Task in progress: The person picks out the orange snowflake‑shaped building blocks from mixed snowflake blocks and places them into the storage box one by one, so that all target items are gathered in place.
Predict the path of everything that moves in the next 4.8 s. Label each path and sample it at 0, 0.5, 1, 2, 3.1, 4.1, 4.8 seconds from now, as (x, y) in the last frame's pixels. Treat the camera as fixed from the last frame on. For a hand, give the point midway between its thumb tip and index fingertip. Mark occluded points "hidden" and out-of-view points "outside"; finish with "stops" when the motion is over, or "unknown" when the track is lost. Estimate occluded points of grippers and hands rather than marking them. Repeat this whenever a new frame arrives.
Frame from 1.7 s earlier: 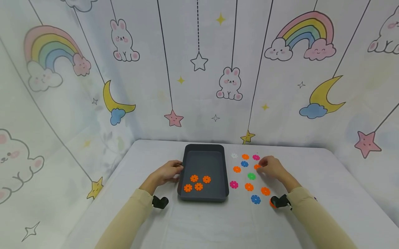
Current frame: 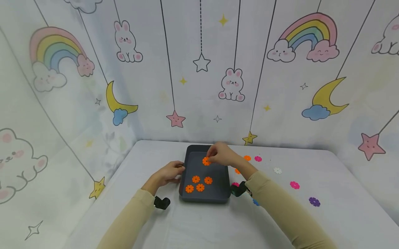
orange snowflake block: (206, 161) (195, 168) stops
right hand: (209, 160) (197, 166) (195, 169) (215, 158) (253, 158) (250, 159) (253, 156)

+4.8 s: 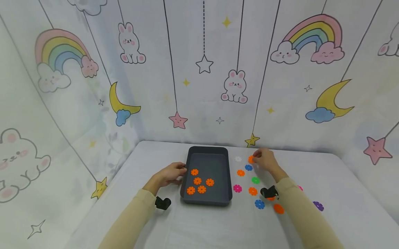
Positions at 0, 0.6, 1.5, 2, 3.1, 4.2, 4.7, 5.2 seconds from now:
orange snowflake block: (252, 159) (243, 158) (208, 166) (206, 172) stops
right hand: (255, 159) (247, 156) (211, 165) (210, 171) (212, 168) (257, 177) (256, 188) (256, 193)

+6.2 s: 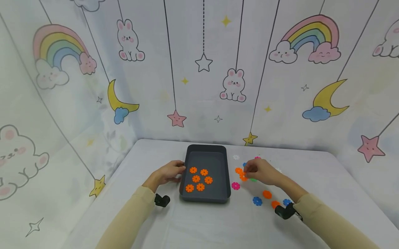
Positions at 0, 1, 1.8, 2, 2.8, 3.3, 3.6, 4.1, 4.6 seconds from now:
orange snowflake block: (244, 177) (208, 160) (203, 163) stops
right hand: (246, 175) (210, 159) (206, 163) (206, 163) (224, 160) (241, 168) (241, 171) stops

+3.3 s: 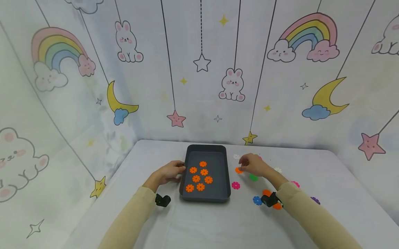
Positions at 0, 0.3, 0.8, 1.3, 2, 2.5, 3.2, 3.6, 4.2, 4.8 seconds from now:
orange snowflake block: (239, 170) (239, 170) (238, 170) (239, 169) (229, 157) (213, 160) (211, 166) stops
right hand: (240, 167) (241, 171) (241, 171) (243, 170) (233, 158) (217, 159) (215, 165) (215, 164) (234, 161) (263, 181)

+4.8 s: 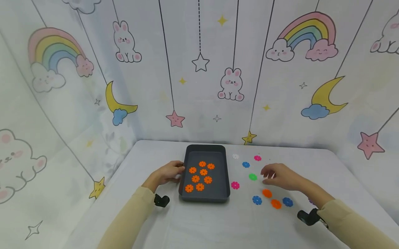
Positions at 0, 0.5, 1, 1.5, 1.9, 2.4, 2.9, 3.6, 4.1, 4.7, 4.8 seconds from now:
orange snowflake block: (267, 193) (266, 193) (267, 193) (253, 177) (234, 169) (218, 168) (214, 172) stops
right hand: (263, 181) (269, 194) (270, 193) (257, 177) (238, 168) (221, 167) (215, 170) (215, 172) (221, 169) (254, 174) (259, 175)

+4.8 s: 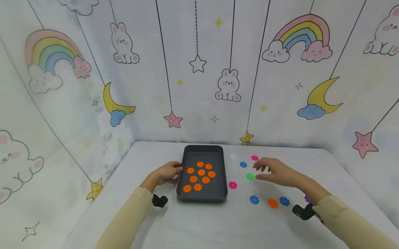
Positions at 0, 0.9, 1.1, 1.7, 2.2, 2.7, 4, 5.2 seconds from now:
orange snowflake block: (273, 203) (273, 203) (273, 203) (273, 203) (268, 192) (246, 175) (197, 159) (193, 163)
right hand: (256, 175) (277, 201) (276, 203) (275, 203) (271, 191) (249, 174) (200, 158) (197, 158)

